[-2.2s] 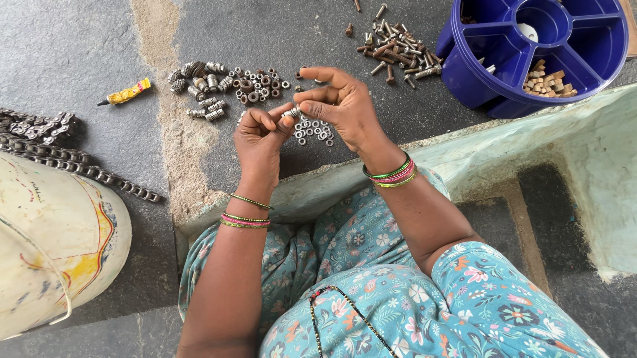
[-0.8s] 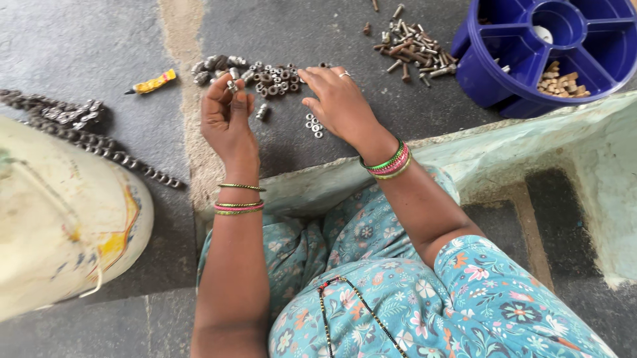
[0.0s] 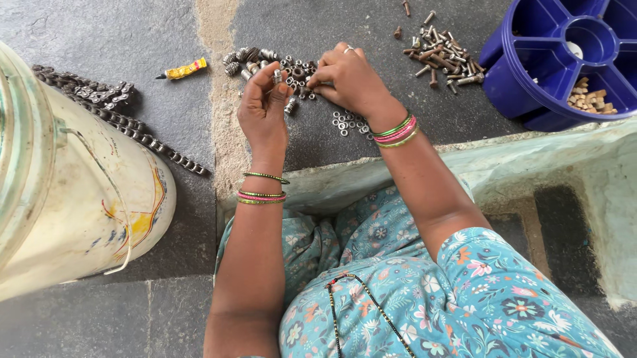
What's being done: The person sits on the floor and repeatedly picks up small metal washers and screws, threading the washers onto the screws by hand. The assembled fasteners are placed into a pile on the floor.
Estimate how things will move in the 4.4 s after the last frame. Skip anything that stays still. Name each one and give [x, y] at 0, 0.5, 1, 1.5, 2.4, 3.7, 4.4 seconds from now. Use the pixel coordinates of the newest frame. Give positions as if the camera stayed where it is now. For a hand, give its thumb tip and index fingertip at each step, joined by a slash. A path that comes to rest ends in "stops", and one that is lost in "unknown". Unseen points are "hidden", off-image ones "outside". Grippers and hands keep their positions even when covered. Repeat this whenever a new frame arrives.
silver bolt stacked with washers: [278, 76] [313, 97] [333, 115] [327, 117] stops
small metal nut: [308, 84] [326, 83] [338, 111] [332, 116] [326, 111] [324, 114] [330, 113]
left hand: [285, 83]/[274, 65] [313, 103]/[313, 84] [317, 122]/[324, 107] [308, 123]/[310, 85] [311, 121]/[311, 91] [318, 122]/[314, 92] [321, 126]/[314, 103]
right hand: [317, 94]/[315, 89] [332, 86]/[331, 80] [340, 115]/[337, 106] [338, 119]/[329, 108] [328, 115]/[328, 104] [327, 118]/[325, 107] [333, 115]/[332, 109]

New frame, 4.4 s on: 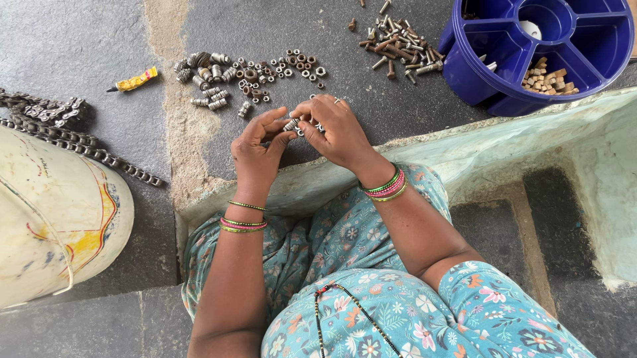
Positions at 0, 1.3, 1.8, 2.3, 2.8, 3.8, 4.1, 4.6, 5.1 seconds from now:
silver bolt stacked with washers: [291, 124] hidden [252, 119] stops
short silver screw: hidden [256, 121] [268, 122] [280, 122] [282, 121] [287, 123] [290, 123] [295, 126] [298, 126]
left hand: [291, 133]/[282, 111] [263, 126]/[255, 126] [289, 126]/[285, 121] [281, 124]/[280, 119] [280, 123]/[280, 115] [284, 127]/[284, 112] [287, 127]/[287, 112] [293, 132]/[292, 124] [295, 135]/[296, 126]
right hand: [300, 124]/[299, 117] [367, 80]/[371, 67] [350, 82]/[351, 77] [291, 133]/[299, 97] [293, 142]/[291, 127] [311, 141]/[308, 110] [313, 133]/[310, 117] [315, 117]/[315, 110] [304, 125]/[305, 117]

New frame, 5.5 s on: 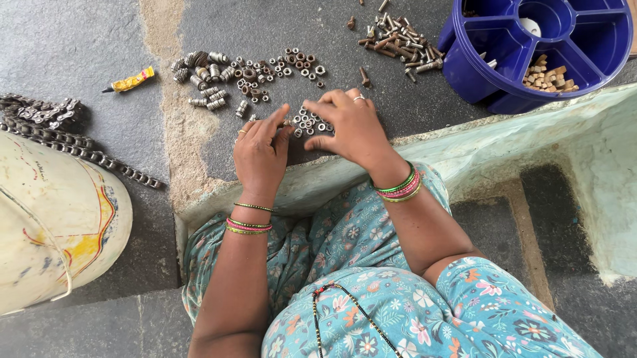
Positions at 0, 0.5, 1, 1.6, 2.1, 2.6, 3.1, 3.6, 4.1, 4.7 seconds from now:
short silver screw: [286, 123] [290, 125] [296, 126] [295, 128] [290, 124] [289, 127] [295, 127] [294, 126] [297, 125] [300, 125]
left hand: [291, 127]/[286, 107] [294, 128]/[289, 121] [298, 133]/[292, 123] [293, 130]/[291, 123] [295, 132]/[293, 110] [294, 131]/[293, 121] stops
right hand: [306, 139]/[307, 103] [302, 128]/[308, 118] [303, 126]/[300, 117] [300, 129]/[295, 121] [301, 122]/[303, 111] [316, 134]/[312, 112] [316, 126]/[316, 121] [324, 121]/[319, 113] [315, 115]/[310, 97] [306, 120]/[304, 110]

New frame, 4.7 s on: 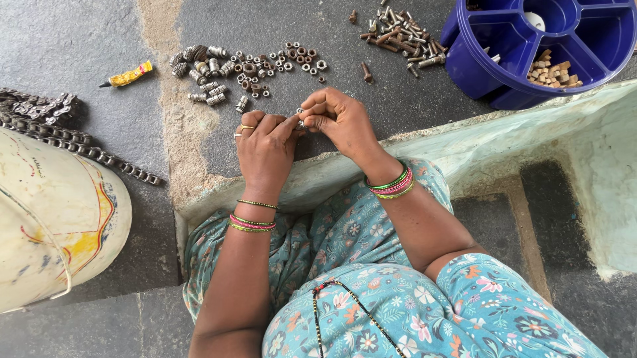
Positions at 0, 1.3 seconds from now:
short silver screw: [301, 122] [282, 115]
left hand: [298, 132]/[298, 117] [292, 121]/[287, 106]

